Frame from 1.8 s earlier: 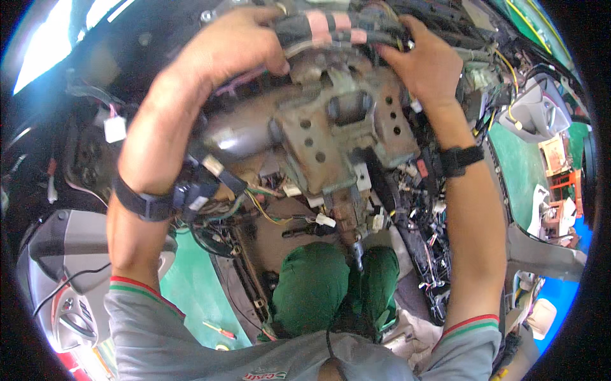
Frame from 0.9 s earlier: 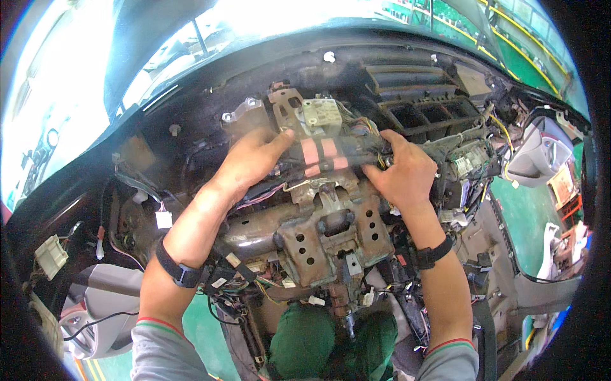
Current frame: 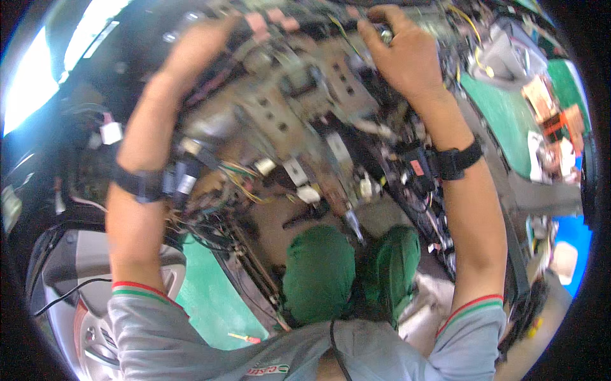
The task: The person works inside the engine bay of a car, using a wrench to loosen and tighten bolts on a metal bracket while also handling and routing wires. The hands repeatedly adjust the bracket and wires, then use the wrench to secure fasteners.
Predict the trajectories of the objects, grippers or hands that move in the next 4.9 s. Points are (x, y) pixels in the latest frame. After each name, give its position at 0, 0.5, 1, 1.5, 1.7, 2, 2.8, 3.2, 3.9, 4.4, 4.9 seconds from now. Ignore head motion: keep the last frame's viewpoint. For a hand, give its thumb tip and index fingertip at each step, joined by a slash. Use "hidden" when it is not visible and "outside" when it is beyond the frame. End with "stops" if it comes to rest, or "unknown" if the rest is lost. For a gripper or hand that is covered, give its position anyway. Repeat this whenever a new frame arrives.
silver combination wrench: hidden hidden hidden hidden hidden hidden hidden (411, 49) (244, 15) outside outside
black wiring harness with pink tape: (270, 22) hidden hidden hidden hidden hidden (263, 26) (268, 30) (265, 34) stops
left hand: (231, 27)/(234, 26) (214, 28)/(219, 20) (228, 18)/(228, 15) (231, 23)/(242, 10) (221, 20)/(230, 6) (215, 21)/(223, 6) (212, 34)/(216, 25) (223, 31)/(217, 35) (220, 35)/(225, 23) (215, 23)/(215, 20) (217, 10)/(222, 4)
right hand: (359, 27)/(373, 17) (451, 241)/(453, 245) (429, 291)/(428, 292) (426, 301)/(427, 300) (424, 304)/(424, 302) (413, 301)/(412, 296) (414, 227)/(410, 228) (418, 61)/(398, 52) (264, 10)/(254, 10) outside outside

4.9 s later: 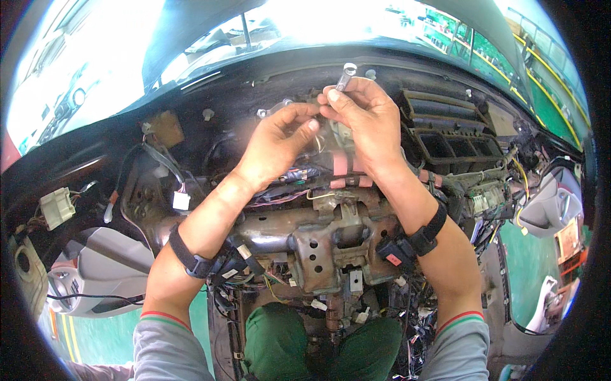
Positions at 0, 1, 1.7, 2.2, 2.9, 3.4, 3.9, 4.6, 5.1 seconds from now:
silver combination wrench: (344, 81) (296, 127) (304, 120) (311, 124) (307, 131) stops
left hand: (314, 123)/(320, 115) (271, 110)/(268, 117) (292, 100)/(283, 102) (304, 112)/(289, 115) (296, 122)/(283, 131) (298, 137)/(280, 145) (297, 134)/(283, 141) (297, 123)/(283, 120) (300, 136)/(294, 133)
right hand: (332, 92)/(332, 86) (343, 134)/(329, 129) stops

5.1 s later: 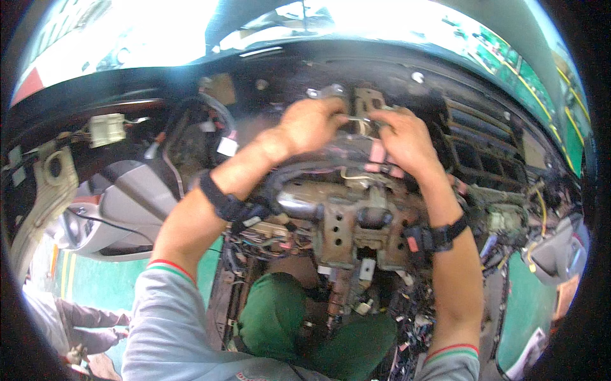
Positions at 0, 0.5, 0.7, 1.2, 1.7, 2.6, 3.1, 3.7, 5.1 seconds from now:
silver combination wrench: (354, 119) (356, 115) (355, 122) (354, 117) (355, 117) (387, 98) (390, 95) (386, 97) (387, 127)
left hand: (345, 120)/(340, 116) (345, 114)/(343, 108) (349, 125)/(341, 118) (343, 115)/(336, 115) (347, 113)/(338, 106) (380, 96)/(358, 74) (363, 117)/(355, 111) (365, 124)/(361, 116) (361, 120)/(367, 117)
right hand: (386, 128)/(374, 116) (386, 129)/(375, 119) (386, 127)/(375, 117) (385, 126)/(371, 115) (385, 127)/(373, 117) (396, 109)/(399, 113) (399, 107)/(403, 112) (395, 109)/(398, 113) (401, 132)/(395, 129)

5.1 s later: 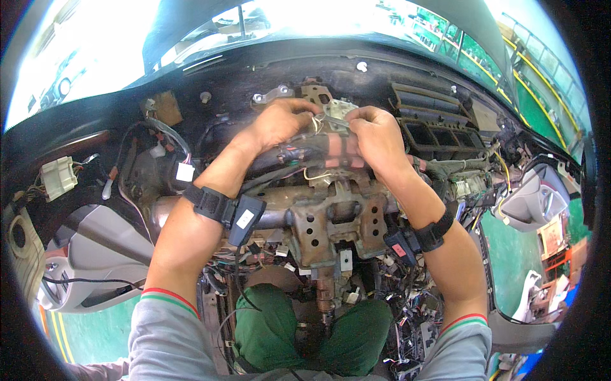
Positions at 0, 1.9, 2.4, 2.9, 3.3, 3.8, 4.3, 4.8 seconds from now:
silver combination wrench: (339, 121) (341, 109) (325, 83) (292, 90) (295, 98) (291, 122) (335, 112) (350, 118)
left hand: (310, 118)/(316, 114) (317, 121)/(321, 111) (318, 121)/(318, 112) (299, 98)/(300, 97) (289, 87)/(293, 90) (267, 58)/(292, 96) (312, 110)/(312, 115) (312, 121)/(315, 115)
right hand: (354, 123)/(347, 121) (359, 97)/(360, 106) (317, 98)/(317, 91) (313, 108)/(307, 100) (305, 108)/(310, 112) (281, 130)/(287, 117) (349, 109)/(345, 109) (360, 119)/(359, 110)

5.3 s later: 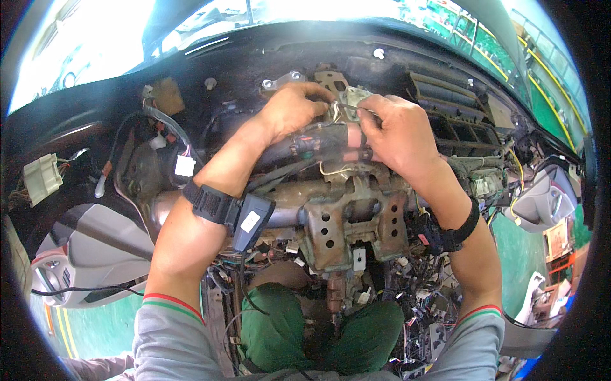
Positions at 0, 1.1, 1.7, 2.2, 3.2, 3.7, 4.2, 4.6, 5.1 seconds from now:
silver combination wrench: (350, 108) (354, 90) (328, 66) (327, 80) (309, 71) (348, 82) (421, 127) (409, 126) (407, 128)
right hand: (364, 111)/(365, 105) (360, 75)/(373, 70) (324, 72)/(324, 67) (318, 90)/(322, 78) (318, 86)/(319, 79) (364, 71)/(349, 75) (427, 105)/(418, 115) (411, 107)/(404, 117) (410, 109)/(403, 121)

